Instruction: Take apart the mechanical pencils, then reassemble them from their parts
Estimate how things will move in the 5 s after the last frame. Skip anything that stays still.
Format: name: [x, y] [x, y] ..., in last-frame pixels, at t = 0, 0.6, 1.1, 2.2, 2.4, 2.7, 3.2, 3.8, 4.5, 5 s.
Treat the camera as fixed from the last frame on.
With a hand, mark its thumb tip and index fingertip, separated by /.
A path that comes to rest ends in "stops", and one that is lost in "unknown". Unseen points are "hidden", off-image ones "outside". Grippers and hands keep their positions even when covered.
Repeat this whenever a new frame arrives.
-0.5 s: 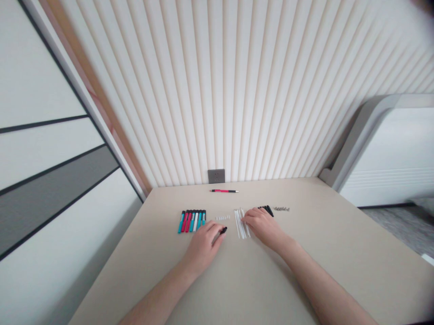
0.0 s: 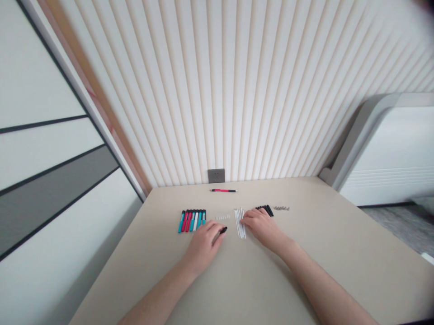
right hand: [246, 224]/[242, 227] [246, 224]/[241, 225] [240, 236]/[236, 228] [240, 238]/[234, 228] [241, 235]/[234, 227] [241, 235]/[234, 227] [241, 236]/[233, 230] [240, 236]/[233, 228] [229, 233]/[225, 234] [228, 235]/[224, 237]

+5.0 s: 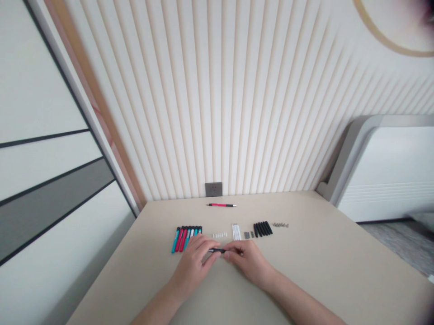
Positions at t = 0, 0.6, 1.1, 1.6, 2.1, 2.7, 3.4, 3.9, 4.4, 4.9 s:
silver pencil tip: [210, 250] [205, 244] [206, 246] [212, 249] [218, 247] [224, 246] [232, 245] stops
left hand: [218, 253]/[220, 248] [213, 245]/[215, 242] [214, 248]/[216, 245] [220, 254]/[222, 248] [218, 251]/[222, 245] [225, 258]/[224, 257] [218, 247]/[217, 243] [219, 252]/[220, 247] stops
right hand: [225, 255]/[221, 258] [254, 229]/[249, 230] [254, 235]/[249, 232] [225, 259]/[216, 253] [232, 249]/[226, 250] [227, 254]/[225, 254] [231, 244]/[230, 246] [232, 242]/[235, 261] stops

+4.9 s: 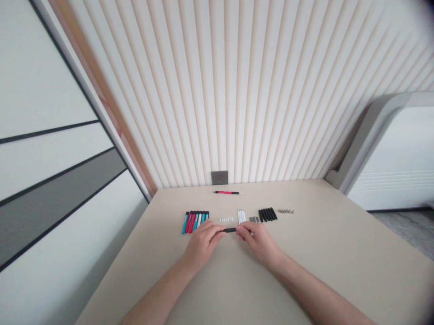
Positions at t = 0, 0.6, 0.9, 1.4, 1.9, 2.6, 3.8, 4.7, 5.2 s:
black pencil grip: [229, 230] [229, 230] [229, 228] [230, 231] [228, 230] [233, 235] [229, 225] [262, 214] [258, 212]
silver pencil tip: [237, 229] [237, 228] [237, 227] hidden hidden [300, 210] [295, 212] stops
left hand: [224, 234]/[226, 231] [222, 230]/[221, 239] [222, 231]/[225, 230] [224, 232]/[225, 238] [222, 229]/[221, 242] [227, 236]/[224, 247] [227, 230]/[226, 230] [231, 240]/[232, 245] [230, 239]/[231, 244]
right hand: [239, 227]/[240, 241] [237, 230]/[236, 239] [239, 225]/[235, 239] [237, 228]/[233, 231] [249, 215]/[245, 215] [302, 212]/[299, 208] [245, 238]/[235, 227] [267, 216]/[263, 207] [260, 218]/[256, 214]

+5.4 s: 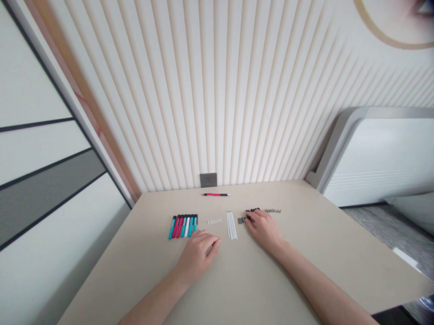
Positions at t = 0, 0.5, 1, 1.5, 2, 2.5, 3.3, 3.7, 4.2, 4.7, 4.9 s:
red pencil barrel: [212, 194] [212, 194] [212, 194] [212, 194] [212, 194] [212, 194] [212, 194] [210, 197] [216, 221] [217, 228] [218, 228]
black pencil grip: [224, 195] [224, 195] [224, 195] [224, 195] [224, 195] [224, 195] [224, 195] [222, 197] [234, 218] [234, 226] [235, 228]
left hand: [218, 242]/[220, 247] [218, 241]/[220, 247] [218, 241]/[220, 246] [218, 241]/[220, 247] [218, 241]/[220, 247] [218, 241]/[219, 246] [214, 238]/[215, 245] [198, 226]/[200, 228] [202, 227]/[203, 216] [205, 232]/[209, 228] [206, 232]/[209, 228]
right hand: [248, 219]/[245, 215] [249, 219]/[244, 215] [251, 223]/[245, 215] [251, 223]/[245, 222] [251, 224]/[244, 222] [251, 221]/[246, 216] [241, 216]/[240, 216] [224, 200]/[225, 193] [242, 218]/[239, 219] [241, 226]/[237, 230] [241, 224]/[245, 238]

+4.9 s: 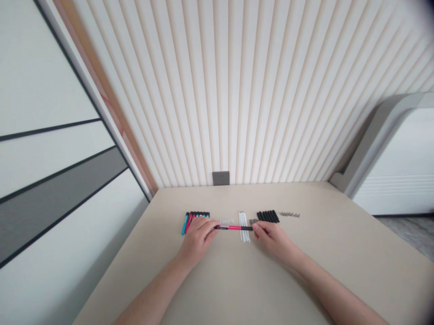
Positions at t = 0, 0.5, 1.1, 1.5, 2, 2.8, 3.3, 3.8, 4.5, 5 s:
black pencil grip: [247, 228] [249, 226] [248, 225] [247, 224] [247, 224] [248, 228] [248, 228] [254, 221] [256, 231] [257, 226]
right hand: [253, 225]/[258, 240] [256, 222]/[259, 235] [257, 221]/[254, 231] [255, 225]/[251, 217] [254, 225]/[251, 221] [252, 227]/[249, 229] [251, 229]/[245, 226] [256, 224]/[250, 221] [254, 235]/[248, 234] [255, 229]/[247, 217]

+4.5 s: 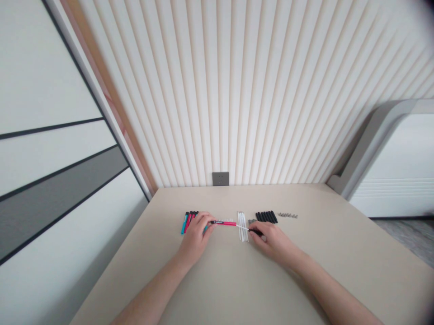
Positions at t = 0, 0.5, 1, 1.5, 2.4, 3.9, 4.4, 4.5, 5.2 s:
red pencil barrel: [224, 223] [224, 223] [229, 230] [229, 232] [216, 218] [181, 225] stops
black pencil grip: [255, 231] [256, 226] hidden hidden [254, 233] [255, 238] [253, 241] [253, 239] hidden
white inner pencil tube: [242, 227] [248, 220] [238, 226] [236, 227] [245, 230] [244, 230] [240, 227] [239, 224] [231, 220]
left hand: [214, 225]/[216, 223] [215, 225]/[216, 224] [218, 231]/[222, 227] [221, 230]/[221, 222] [208, 217]/[208, 214] [183, 213]/[185, 216] [187, 209]/[190, 207] [207, 219]/[209, 217] [240, 242]/[243, 239]
right hand: [253, 235]/[247, 234] [254, 229]/[247, 218] [245, 237]/[236, 236] [239, 245]/[237, 249] [247, 232]/[246, 241] [246, 236]/[242, 238] [245, 239]/[239, 239] [245, 237]/[239, 237] [235, 235]/[227, 231]

